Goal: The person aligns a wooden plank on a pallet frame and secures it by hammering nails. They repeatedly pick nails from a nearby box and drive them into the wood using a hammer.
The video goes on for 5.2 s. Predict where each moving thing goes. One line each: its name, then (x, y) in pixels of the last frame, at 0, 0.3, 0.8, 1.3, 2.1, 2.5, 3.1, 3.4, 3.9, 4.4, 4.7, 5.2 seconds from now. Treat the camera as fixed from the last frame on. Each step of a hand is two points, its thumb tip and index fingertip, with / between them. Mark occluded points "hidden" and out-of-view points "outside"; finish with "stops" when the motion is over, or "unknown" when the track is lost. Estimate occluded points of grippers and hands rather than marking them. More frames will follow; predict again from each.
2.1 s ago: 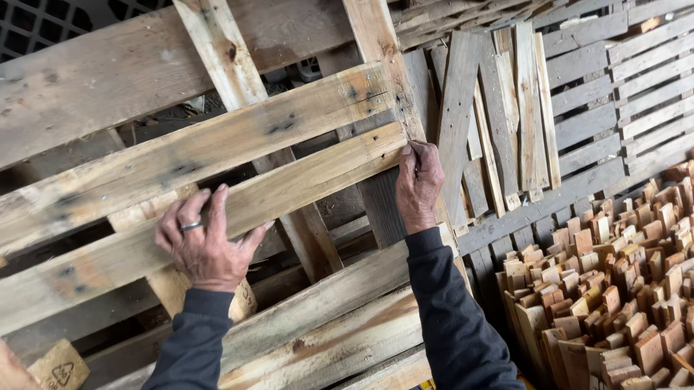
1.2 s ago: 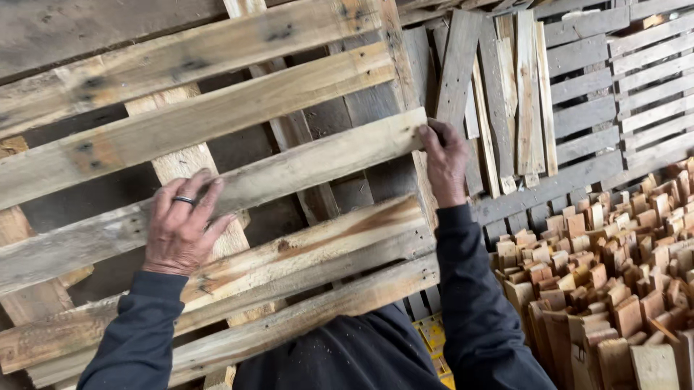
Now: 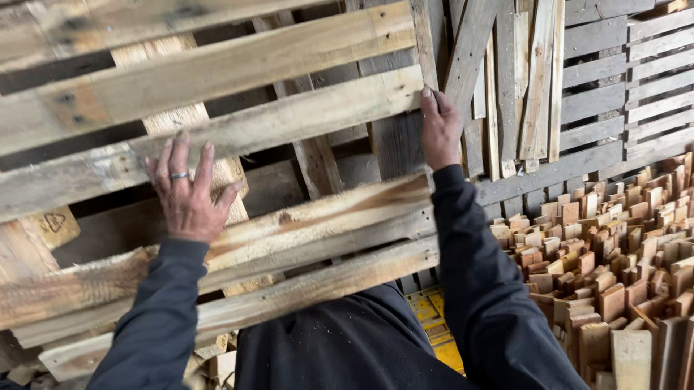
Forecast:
knotty plank with reddish-brown streaks: (211, 247) (205, 253) (208, 206) (207, 214) (213, 212) (215, 210) (220, 209) (220, 209) (220, 209) (215, 211) (214, 217) (216, 218)
pale rough-sawn plank with nail holes: (222, 276) (222, 276) (222, 276) (222, 276) (222, 276) (222, 276) (234, 273) (232, 264) stops
left hand: (244, 189)/(214, 148) (258, 273)/(238, 223) (266, 219)/(240, 173) (238, 205)/(223, 176) (295, 213)/(273, 171) (294, 208)/(271, 168) (297, 270)/(294, 235) (298, 258)/(296, 226) (299, 258)/(297, 228) (276, 218)/(256, 180) (273, 221)/(259, 182) (280, 230)/(268, 197)
right hand: (431, 93)/(424, 97) (425, 184)/(424, 180) (436, 140)/(434, 133) (454, 135)/(445, 141) (428, 146)/(428, 137) (425, 145)/(426, 135) (433, 215)/(436, 204) (433, 204)/(434, 194) (433, 204)/(432, 194) (437, 163)/(438, 152) (422, 150)/(423, 145) (439, 162)/(431, 161)

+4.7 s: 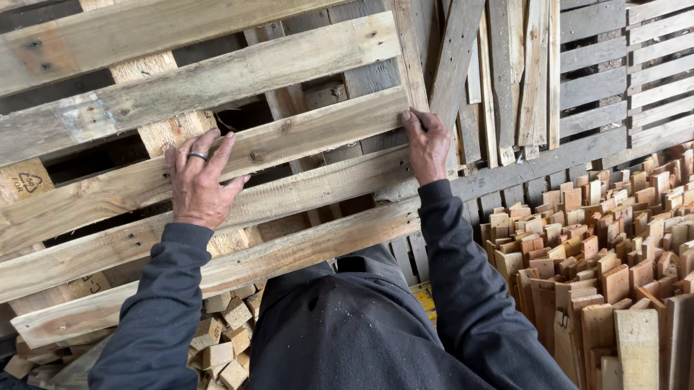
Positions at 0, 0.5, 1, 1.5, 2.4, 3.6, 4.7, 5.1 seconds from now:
yellowish plank with orange stain: (136, 28) (136, 28) (136, 28) (136, 28) (136, 28) (136, 28) (162, 26) (147, 23)
gray plank with white-blue paint patch: (163, 94) (163, 94) (163, 94) (163, 94) (173, 100) (173, 109) (164, 98) (169, 95)
left hand: (249, 182)/(233, 137) (256, 190)/(241, 151) (277, 228)/(268, 192) (289, 220)/(271, 181) (277, 109)/(258, 65) (283, 110)/(263, 77) (247, 40)/outside (308, 105)/(292, 68)
right hand: (405, 110)/(408, 108) (422, 122)/(416, 125) (416, 168)/(418, 161) (421, 154)/(421, 147) (399, 53)/(405, 52) (401, 65)/(398, 69) outside (408, 62)/(407, 61)

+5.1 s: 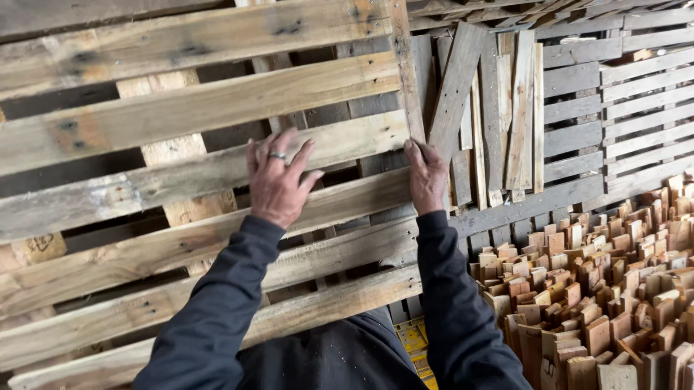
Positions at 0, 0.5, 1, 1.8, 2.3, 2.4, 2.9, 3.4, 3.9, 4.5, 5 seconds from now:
pale rough-sawn plank with nail holes: (190, 292) (190, 292) (190, 292) (190, 292) (190, 292) (190, 292) (220, 280) (214, 274) (208, 261) (206, 213) (206, 213)
left hand: (319, 176)/(307, 147) (329, 173)/(320, 137) (314, 245)/(295, 199) (312, 116)/(298, 78) (325, 263)/(318, 244) (332, 279)/(326, 257) (334, 271)/(331, 240) (330, 276)/(322, 236) (274, 280)/(255, 244) (292, 261)/(275, 230) outside
right hand: (412, 145)/(410, 140) (407, 141)/(407, 138) (413, 186)/(412, 178) (396, 74)/(399, 76) (423, 187)/(418, 182) (426, 197)/(419, 192) (416, 220)/(416, 218) (419, 222)/(418, 219) (421, 219)/(419, 224) (425, 198)/(424, 182) (17, 288)/(3, 289)

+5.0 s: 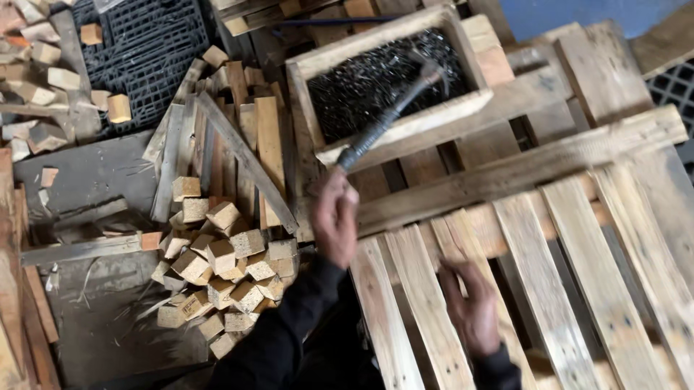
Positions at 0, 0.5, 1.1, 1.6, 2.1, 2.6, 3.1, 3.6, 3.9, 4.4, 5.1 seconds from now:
claw hammer with dark grip: (388, 116) (388, 116) (388, 116) (388, 116) (388, 116) (405, 116) (418, 119) (419, 117) (420, 117) (420, 118) outside
handful of dark nails: hidden hidden (336, 121) (354, 84) (341, 93) (347, 98) (337, 108) (345, 117) (342, 109) (342, 102) (517, 334)
left hand: (347, 191)/(346, 174) (309, 109)/(314, 108) (313, 109)/(315, 108) (343, 42)/(352, 48) (323, 63)/(336, 64) (330, 68)/(352, 70) (339, 83)/(342, 85) (358, 109)/(350, 114) (360, 97)/(350, 107) (346, 79)/(352, 80) (517, 339)/(529, 335)
right hand: (447, 279)/(445, 267) (342, 127)/(330, 99) (338, 115)/(341, 109) (355, 97)/(352, 94) (413, 93)/(408, 95) (392, 130)/(381, 138) (408, 146)/(401, 151) (412, 142)/(406, 149) (411, 143)/(407, 151) (405, 145)/(405, 144) outside

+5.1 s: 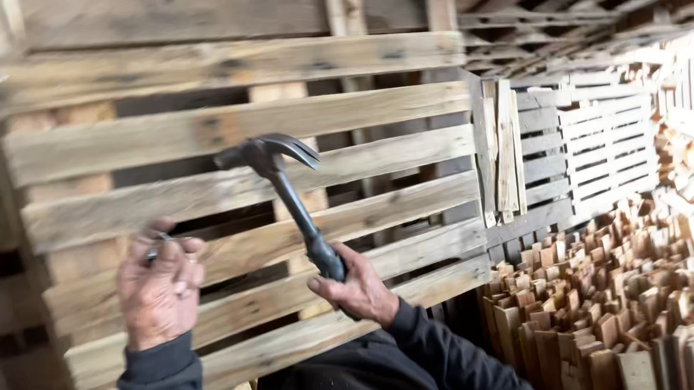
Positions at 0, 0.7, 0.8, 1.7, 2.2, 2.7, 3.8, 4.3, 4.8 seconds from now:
claw hammer with dark grip: (304, 222) (471, 208) (465, 207) (507, 181) (519, 197) (527, 180) (467, 190) (484, 201) (647, 183)
handful of dark nails: (161, 247) (433, 141) (431, 139) (411, 120) (415, 120) (412, 118) (431, 143) stops
left hand: (168, 247)/(168, 231) (446, 135)/(440, 131) (444, 138)/(440, 135) (417, 116)/(417, 113) (426, 111)/(418, 112) (420, 111)/(418, 112) (433, 121)/(431, 130) (457, 146)/(454, 142) (444, 142)/(445, 131)
right hand: (313, 285)/(312, 259) (465, 245)/(464, 243) (464, 242)/(463, 241) (493, 220)/(490, 225) (548, 226)/(545, 229) (530, 193)/(520, 192) (464, 226)/(461, 231) (473, 237)/(469, 242) (572, 229)/(558, 218)

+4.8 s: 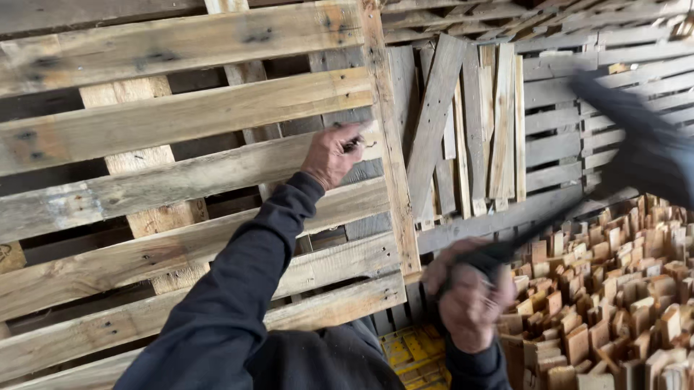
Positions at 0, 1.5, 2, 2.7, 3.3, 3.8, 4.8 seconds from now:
yellowish plank with orange stain: (163, 121) (163, 121) (163, 121) (163, 121) (163, 121) (163, 121) (177, 129)
claw hammer with dark grip: (553, 222) (438, 197) (381, 176) (379, 160) (355, 175) (345, 201) (345, 201)
handful of dark nails: (349, 144) (315, 121) (308, 116) (311, 111) (264, 94) (279, 86) (285, 80)
left hand: (362, 137)/(364, 123) (317, 99)/(315, 105) (305, 90)/(303, 96) (307, 82)/(305, 82) (250, 58)/(266, 75) (285, 77)/(278, 74) (293, 78)/(283, 75)
right hand: (464, 269)/(455, 250) (413, 237)/(407, 244) (386, 227)/(395, 227) (386, 203)/(403, 201) (377, 224)/(390, 205) (373, 121)/(380, 107) (362, 109)/(363, 105)

